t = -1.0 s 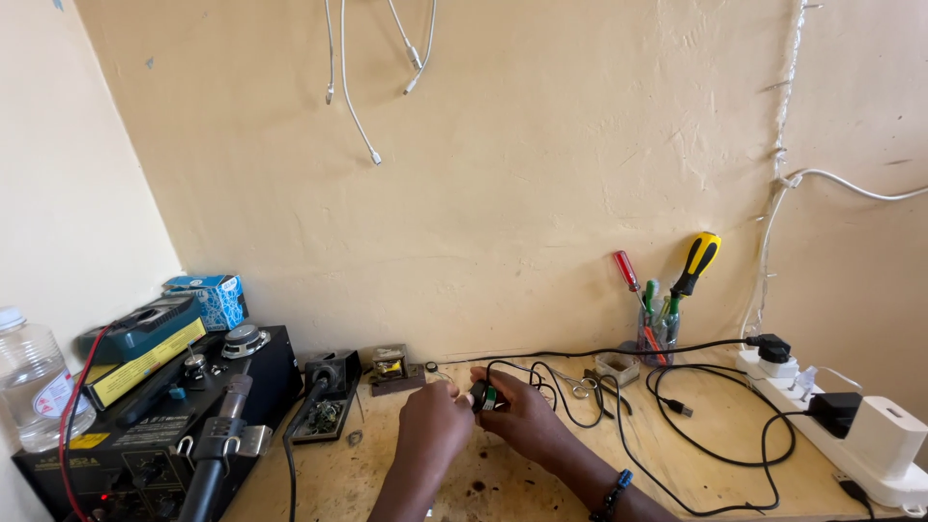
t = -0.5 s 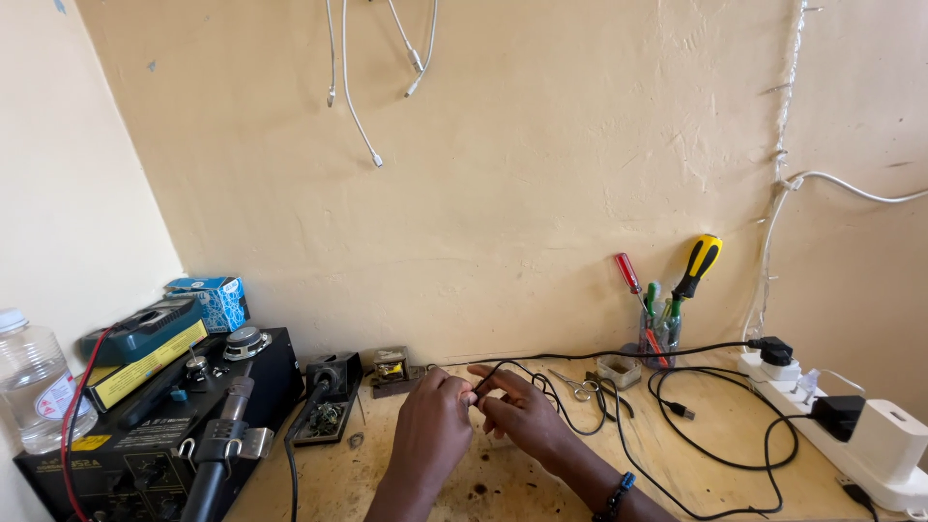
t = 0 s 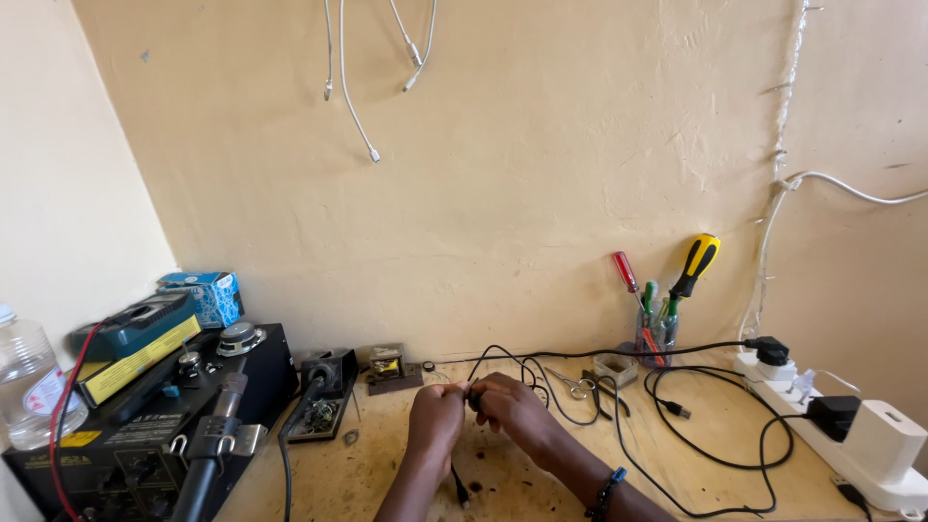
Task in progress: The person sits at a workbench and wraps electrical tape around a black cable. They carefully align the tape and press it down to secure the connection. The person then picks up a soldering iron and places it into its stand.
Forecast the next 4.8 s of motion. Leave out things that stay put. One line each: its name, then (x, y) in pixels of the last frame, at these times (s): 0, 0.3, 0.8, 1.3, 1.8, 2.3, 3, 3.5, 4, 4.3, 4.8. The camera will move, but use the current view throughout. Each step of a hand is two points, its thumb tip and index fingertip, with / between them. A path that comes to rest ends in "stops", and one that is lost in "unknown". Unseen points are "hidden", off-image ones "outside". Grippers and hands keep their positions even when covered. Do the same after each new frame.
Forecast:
black electrical tape roll: (476, 397) (484, 408) (499, 425) (515, 444) stops
thin black charger cable: (477, 365) (476, 376) (463, 373) (459, 374) (466, 372) (469, 382) (475, 387) (478, 386) (479, 364) (492, 362) (499, 358)
left hand: (464, 379)/(465, 399) (465, 390)/(481, 399) (447, 397)/(461, 397) (452, 377)/(459, 385) (453, 377)/(456, 386) (464, 393)/(459, 382) (464, 394)/(469, 397) (472, 403)/(475, 401) (456, 379)/(460, 384) (466, 388)/(465, 388) (476, 392)/(471, 385)
right hand: (483, 396)/(475, 408) (472, 398)/(474, 413) (460, 401)/(466, 418) (463, 389)/(483, 414) (456, 387)/(460, 391) (465, 362)/(471, 387) (475, 375)/(466, 368) (471, 382)/(478, 382) (509, 334)/(496, 365) (617, 294)/(599, 320) (701, 352)/(689, 351)

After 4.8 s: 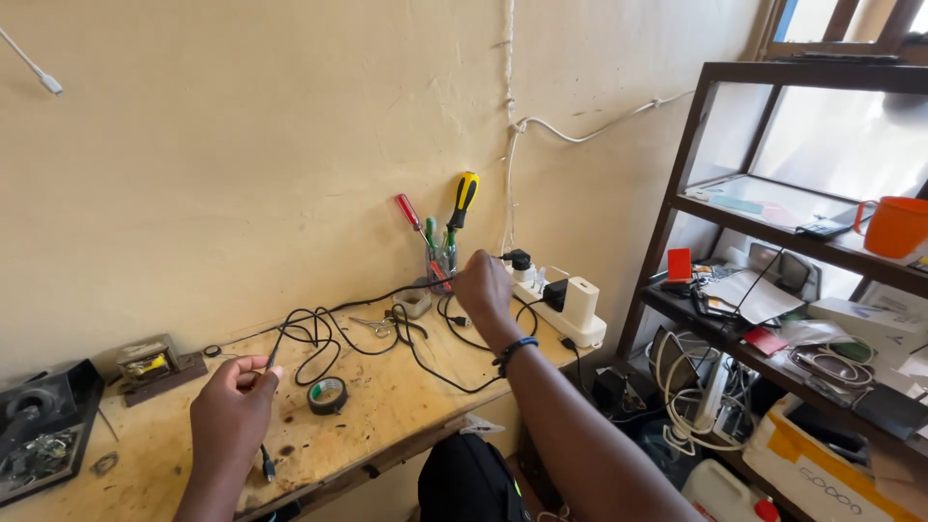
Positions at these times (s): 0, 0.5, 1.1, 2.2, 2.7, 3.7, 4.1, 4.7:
thin black charger cable: (297, 331) (305, 344) (308, 344) (307, 342) (305, 342) (278, 358) (281, 357) (274, 366)
black power adapter: (555, 294) (564, 316) (561, 316) (559, 314) (550, 303) (374, 341) (378, 354) (375, 366)
left hand: (277, 371)/(271, 367) (286, 383)/(281, 381) (286, 381)/(282, 380) (287, 383)/(283, 380) (289, 383)/(283, 379) (262, 383)/(258, 372) (290, 385)/(278, 420) (252, 385)/(245, 423)
right hand: (478, 285)/(470, 286) (556, 311)/(552, 298) (562, 301)/(555, 316) (568, 324)/(552, 318) (552, 303)/(556, 302) (375, 341)/(377, 322) (409, 320)/(420, 362) (403, 322)/(425, 354)

